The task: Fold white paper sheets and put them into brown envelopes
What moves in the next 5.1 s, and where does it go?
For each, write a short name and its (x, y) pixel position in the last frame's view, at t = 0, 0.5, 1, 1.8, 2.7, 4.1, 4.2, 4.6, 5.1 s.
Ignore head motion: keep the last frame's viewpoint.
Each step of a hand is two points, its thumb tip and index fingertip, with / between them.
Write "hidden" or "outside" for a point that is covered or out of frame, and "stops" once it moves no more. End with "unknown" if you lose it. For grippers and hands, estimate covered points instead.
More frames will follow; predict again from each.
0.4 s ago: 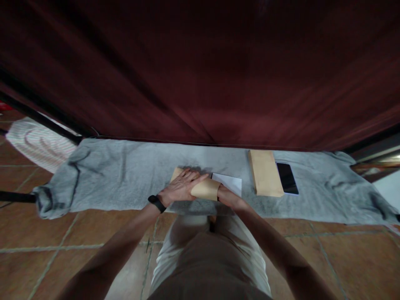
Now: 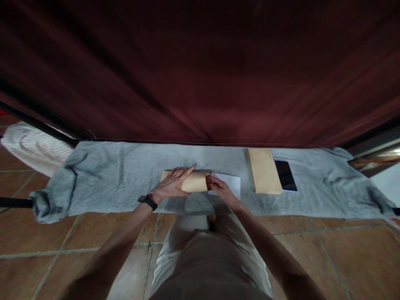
brown envelope: (186, 181) (184, 178) (184, 177) (183, 178) (183, 177) (194, 180) (194, 180) (196, 179) (200, 180)
folded white paper sheet: (226, 186) (222, 185) (223, 184) (223, 186) (222, 180) (221, 183) (221, 183) (220, 181) (223, 178)
left hand: (186, 194)/(193, 168) (183, 192)/(192, 169) (183, 193)/(194, 169) (183, 192)/(192, 167) (183, 190)/(193, 167) (193, 194)/(203, 169) (194, 194)/(204, 168) (195, 195)/(203, 167) (199, 195)/(208, 168)
right hand: (210, 184)/(205, 179) (229, 186)/(229, 176) (217, 189)/(221, 178) (231, 184)/(234, 176) (233, 175)/(233, 175) (228, 180)/(224, 183) (223, 180)/(220, 183) (222, 183)/(219, 186) (219, 183)/(216, 189)

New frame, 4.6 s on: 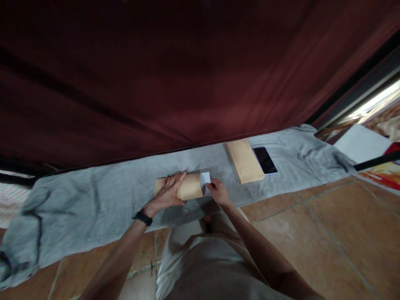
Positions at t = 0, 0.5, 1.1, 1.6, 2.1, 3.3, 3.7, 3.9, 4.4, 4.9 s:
brown envelope: (181, 187) (185, 187) (186, 186) (186, 187) (188, 176) (195, 172) stops
left hand: (183, 203)/(185, 173) (187, 202)/(189, 173) (188, 202)/(191, 174) (188, 201)/(192, 174) (187, 190)/(188, 169) (194, 194)/(185, 182) (189, 195)/(183, 183) (188, 195)/(184, 184) (192, 194)/(193, 183) (202, 178)/(200, 168)
right hand: (208, 184)/(206, 187) (204, 185)/(203, 192) (207, 184)/(206, 185) (208, 185)/(209, 186) (209, 182)/(209, 184) (214, 190)/(213, 184) (205, 195)/(199, 188) stops

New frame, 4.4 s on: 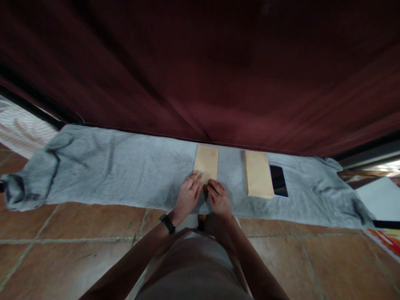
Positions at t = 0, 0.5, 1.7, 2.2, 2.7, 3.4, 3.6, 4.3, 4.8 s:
left hand: (200, 187)/(203, 177) (212, 176)/(213, 165) (203, 191)/(208, 185) (201, 190)/(205, 183) (198, 189)/(205, 184) (204, 202)/(210, 192) (206, 203)/(209, 191) (203, 201)/(208, 191) (201, 199)/(204, 187)
right hand: (211, 194)/(205, 186) (211, 193)/(204, 183) (215, 157)/(213, 151) (212, 193)/(209, 184) (214, 190)/(211, 188) (213, 188)/(212, 187) (214, 187)/(212, 188) (205, 197)/(203, 186) (202, 196)/(204, 185)

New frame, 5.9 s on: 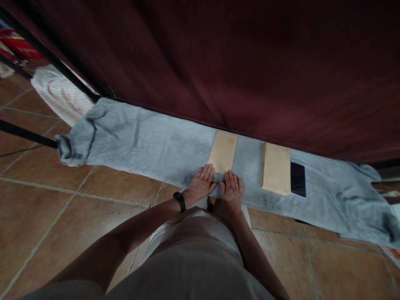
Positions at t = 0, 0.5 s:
right hand: (223, 184)/(226, 173) (218, 182)/(217, 172)

